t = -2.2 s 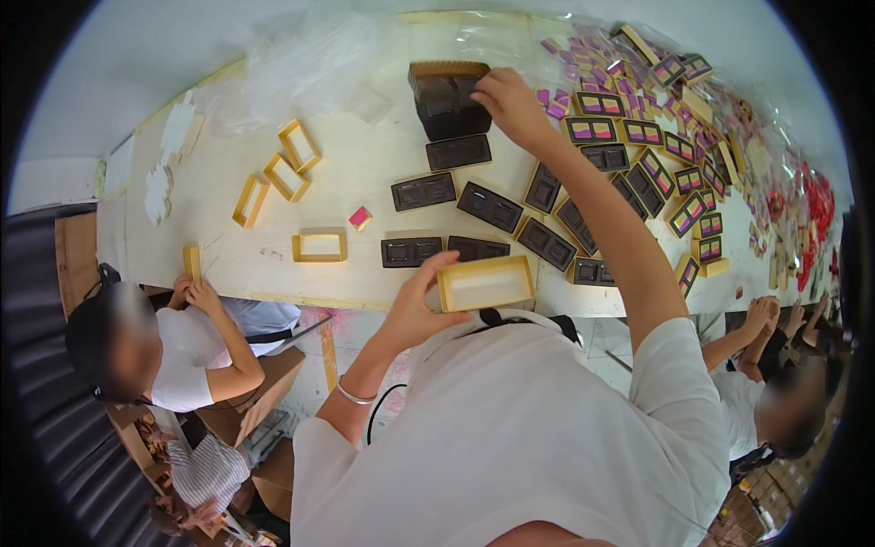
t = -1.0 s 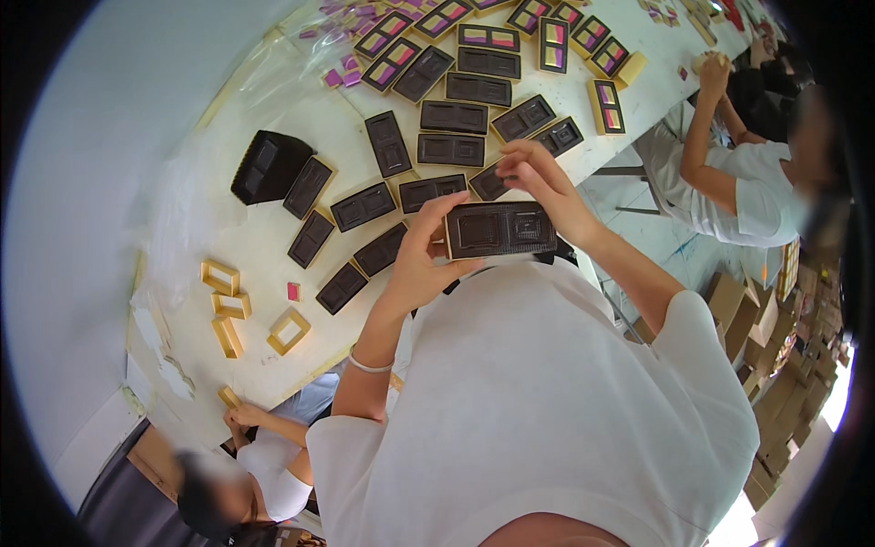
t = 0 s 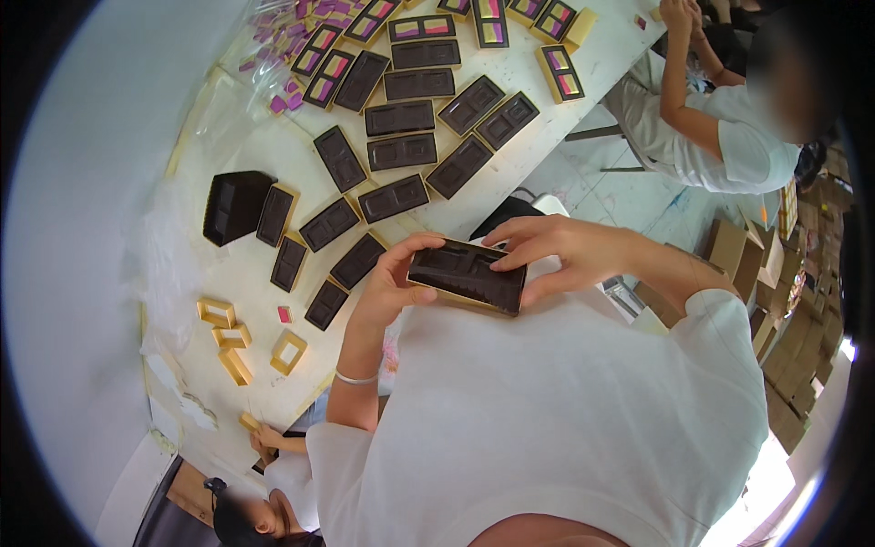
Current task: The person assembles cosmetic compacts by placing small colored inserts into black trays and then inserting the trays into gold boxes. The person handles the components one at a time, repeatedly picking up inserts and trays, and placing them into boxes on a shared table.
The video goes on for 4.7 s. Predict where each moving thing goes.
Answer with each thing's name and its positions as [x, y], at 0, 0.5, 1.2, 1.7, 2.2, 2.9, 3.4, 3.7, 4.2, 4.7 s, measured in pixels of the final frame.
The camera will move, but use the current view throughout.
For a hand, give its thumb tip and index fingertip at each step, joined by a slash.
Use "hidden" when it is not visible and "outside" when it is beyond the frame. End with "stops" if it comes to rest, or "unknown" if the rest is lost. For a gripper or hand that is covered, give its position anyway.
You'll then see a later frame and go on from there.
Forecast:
gold box: [466, 282] [473, 265] [474, 228] [469, 193] [438, 195] stops
black plastic tray: [468, 275] [477, 246] [473, 224] [469, 193] [438, 196] stops
gold box: hidden hidden [249, 273] [249, 273] [258, 264] [328, 286] [352, 251] [353, 268] [394, 318] [239, 301]
black plastic tray: hidden hidden hidden hidden hidden [203, 233] [356, 243] [344, 271] [379, 317] [235, 304]
left hand: [438, 300]/[439, 241] [452, 264]/[457, 226] [456, 254]/[451, 225] [297, 250]/[284, 246] [273, 280]/[246, 278] [344, 312]/[297, 293] [360, 286]/[310, 243] [363, 311]/[319, 256] [393, 340]/[368, 293] [241, 313]/[230, 314]
right hand: [525, 288]/[492, 269] [519, 256]/[484, 240] [515, 239]/[491, 219] [494, 195]/[482, 188] [389, 189]/[362, 184] [232, 212]/[235, 203] [344, 215]/[374, 198] [383, 245]/[334, 237] [449, 312]/[412, 291] [314, 272]/[277, 250]

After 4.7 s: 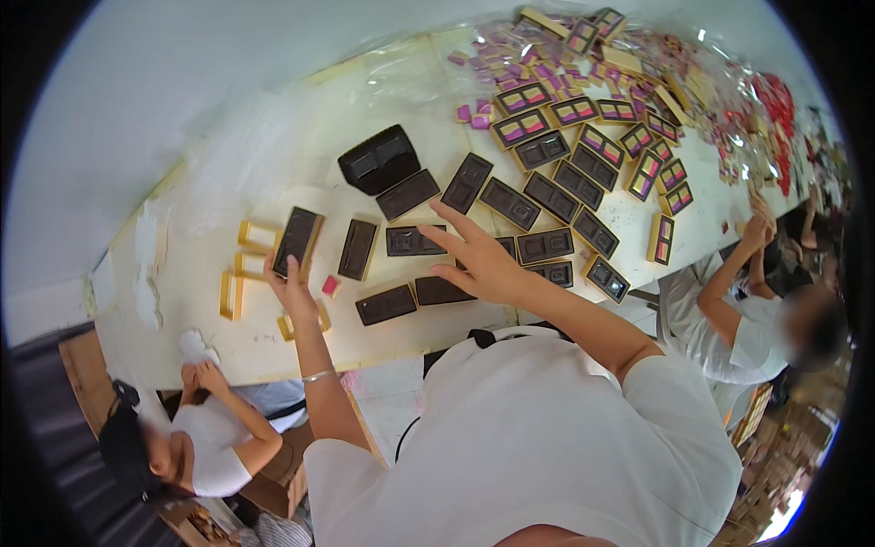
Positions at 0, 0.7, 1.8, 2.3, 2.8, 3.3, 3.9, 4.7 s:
gold box: [299, 243] [329, 227] stops
black plastic tray: [295, 242] [324, 227] stops
bunch of purple and gold inserts: hidden hidden hidden [548, 36] [552, 32] [526, 33] [472, 84] [475, 147]
plain gold box: hidden [622, 52] [608, 37] [575, 66] stops
left hand: [298, 255]/[281, 247] [527, 132]/[525, 127] [506, 71]/[489, 49] [516, 57]/[496, 42] [544, 8]/[539, 22] [513, 19]/[530, 19] [461, 70]/[477, 58] [477, 130]/[491, 133]
right hand: [438, 272]/[424, 231] [556, 116]/[553, 99] [551, 43]/[544, 23] [585, 36]/[580, 22] [557, 19]/[566, 23] [530, 29]/[534, 26] [494, 71]/[489, 55] [537, 119]/[527, 105]

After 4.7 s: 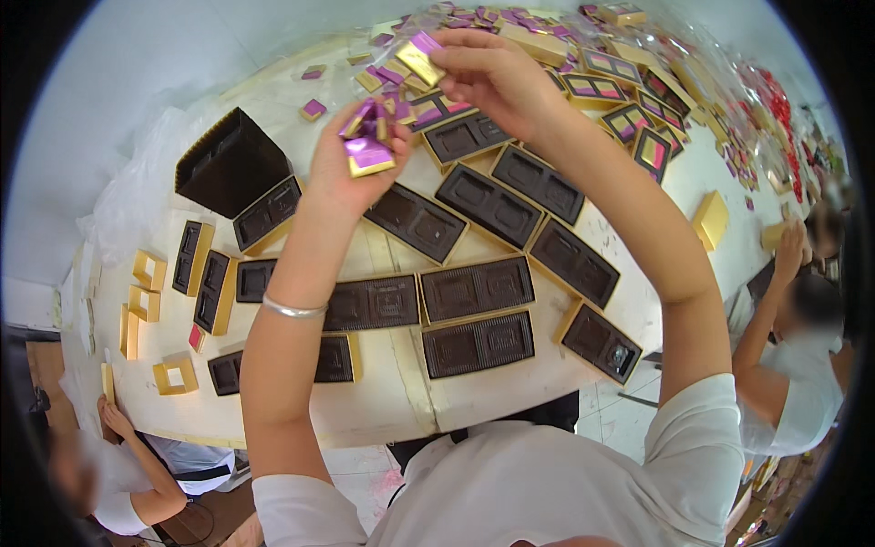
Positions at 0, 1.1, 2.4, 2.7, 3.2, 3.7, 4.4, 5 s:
bunch of purple and gold inserts: [370, 137] [312, 179] [404, 208] [405, 207] [406, 206] [452, 248] [467, 237] [421, 206]
purple and gold insert: [421, 59] [456, 139] stops
purple and gold insert: hidden hidden [579, 144] [562, 145] [547, 145] [557, 142] stops
purple and gold insert: hidden hidden hidden hidden [432, 170] [498, 219] [513, 221] [523, 181]
purple and gold insert: hidden hidden hidden hidden hidden hidden [451, 204] [403, 178]
gold box with black tray: [489, 206] [489, 206] [489, 206] [489, 206] [489, 206] hidden hidden [539, 188]
left hand: [357, 101]/[379, 103] [277, 142]/[311, 115] [405, 167]/[436, 148] [405, 165]/[436, 146] [409, 166]/[441, 146] [473, 195]/[511, 209] [490, 208]/[490, 192] [440, 176]/[450, 161]
right hand: [437, 55]/[424, 45] [460, 149]/[455, 142] [604, 141]/[585, 133] [568, 140]/[560, 129] [546, 146]/[547, 134] [504, 215]/[486, 182] [519, 244]/[512, 208] [532, 186]/[524, 173]

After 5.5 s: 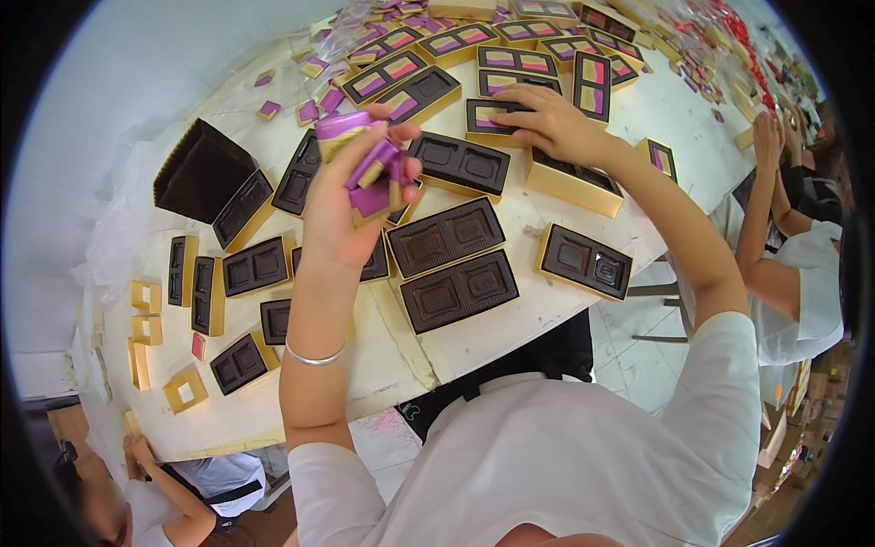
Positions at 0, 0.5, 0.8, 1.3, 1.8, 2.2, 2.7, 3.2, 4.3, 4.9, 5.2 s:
bunch of purple and gold inserts: [366, 167] [480, 253] [477, 253] [461, 248] [442, 239] [435, 234] [459, 242] [484, 256] [456, 237] [453, 239] [443, 230]
purple and gold insert: [343, 134] [473, 183] [503, 198] [554, 178] [550, 187] [550, 189] [534, 165] stops
purple and gold insert: hidden hidden hidden hidden hidden hidden hidden [496, 220] [529, 227] stops
gold box with black tray: [574, 181] [571, 185] [569, 187] [566, 192] [565, 194] [568, 194] [553, 168] stops
gold box with black tray: [585, 261] [585, 261] [585, 261] [585, 261] [585, 261] [585, 261] [558, 259] [554, 223] stops
left hand: [371, 126]/[385, 113] [505, 208]/[506, 205] [489, 188]/[502, 200] [479, 175]/[502, 208] [451, 166]/[483, 192] [442, 164]/[474, 186] [462, 170]/[500, 198] [470, 167]/[527, 204] [460, 160]/[501, 180] [447, 158]/[500, 196] [427, 147]/[493, 172]
right hand: [516, 136]/[496, 118] [486, 177]/[476, 170] [517, 202]/[493, 167] [566, 196]/[568, 188] [551, 184]/[559, 177] [546, 205]/[555, 188] [559, 301]/[563, 241] [543, 246]/[534, 205] [541, 226]/[536, 219] [483, 202]/[494, 191] [499, 169]/[489, 159]

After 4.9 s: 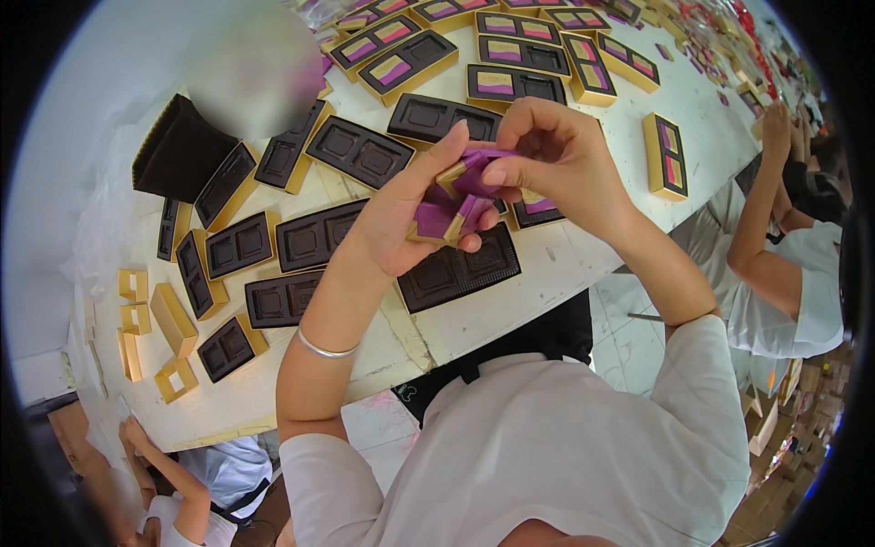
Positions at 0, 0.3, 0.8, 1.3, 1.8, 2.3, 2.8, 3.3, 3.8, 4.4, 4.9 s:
bunch of purple and gold inserts: [451, 209] [441, 200] [426, 211] [334, 156] [289, 152] [365, 164] [381, 265] [319, 248] [332, 260] [347, 263] [348, 258]
purple and gold insert: [479, 170] [475, 151] [494, 164] [424, 107] [418, 114] [428, 112] stops
purple and gold insert: hidden hidden hidden hidden hidden [354, 146] [435, 224] [426, 243] [414, 237] [413, 223] [421, 216]
left hand: [445, 120]/[503, 163] [424, 108]/[496, 138] [458, 165]/[478, 190] [322, 88]/[351, 103] [261, 90]/[290, 93] [349, 95]/[385, 111] [392, 190]/[424, 214] [312, 187]/[355, 202] [326, 201]/[359, 223] [339, 205]/[373, 225] [330, 197]/[372, 213]
right hand: [486, 169]/[497, 158] [504, 133]/[493, 122] [515, 192]/[490, 143] [442, 117]/[439, 111] [421, 125]/[427, 113] [420, 122]/[407, 80] [474, 242]/[453, 224] [455, 258]/[434, 249] [436, 251]/[424, 240] [430, 233]/[407, 221] [437, 224]/[430, 223]

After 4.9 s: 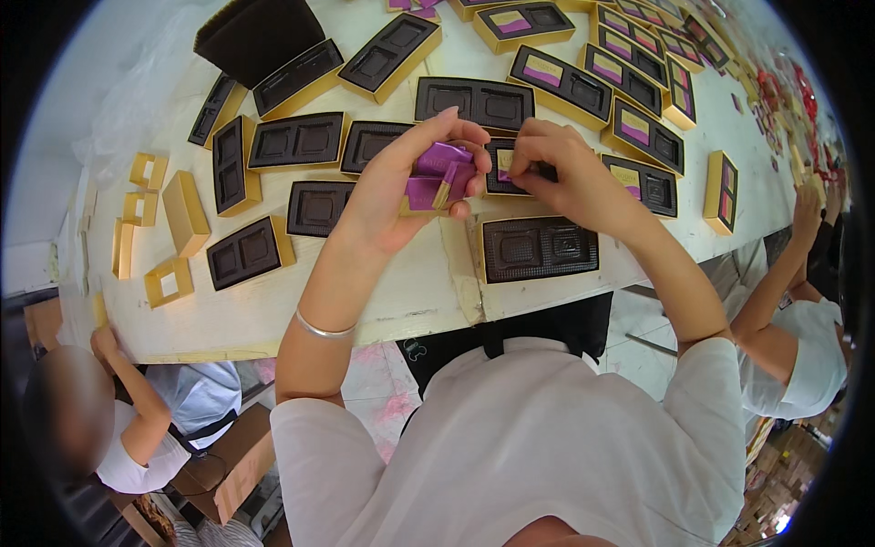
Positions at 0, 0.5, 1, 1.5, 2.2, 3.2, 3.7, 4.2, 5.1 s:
bunch of purple and gold inserts: [439, 178] [440, 194] [459, 231] [427, 184] [445, 193] [390, 153] [376, 151] [388, 177] [371, 160]
purple and gold insert: [447, 185] [488, 184] [513, 232] [533, 246] [503, 250] [514, 252] stops
purple and gold insert: hidden hidden hidden hidden [456, 178] [465, 88] [438, 105] hidden hidden
purple and gold insert: hidden hidden hidden hidden hidden [393, 131] [378, 131] [417, 116] [410, 122]
left hand: [443, 108]/[479, 140] [466, 116]/[495, 159] [515, 207]/[511, 216] [454, 114]/[496, 156] [454, 110]/[503, 158] [391, 101]/[420, 94] [369, 95]/[396, 88] [364, 74]/[430, 96] [376, 94]/[388, 92]
right hand: [521, 178]/[516, 175] [520, 205]/[514, 187] [535, 285]/[524, 242] [549, 273]/[542, 254] [519, 263]/[513, 260] [484, 104]/[484, 100] [439, 110]/[445, 104] [424, 104]/[415, 102] [426, 136]/[400, 108]

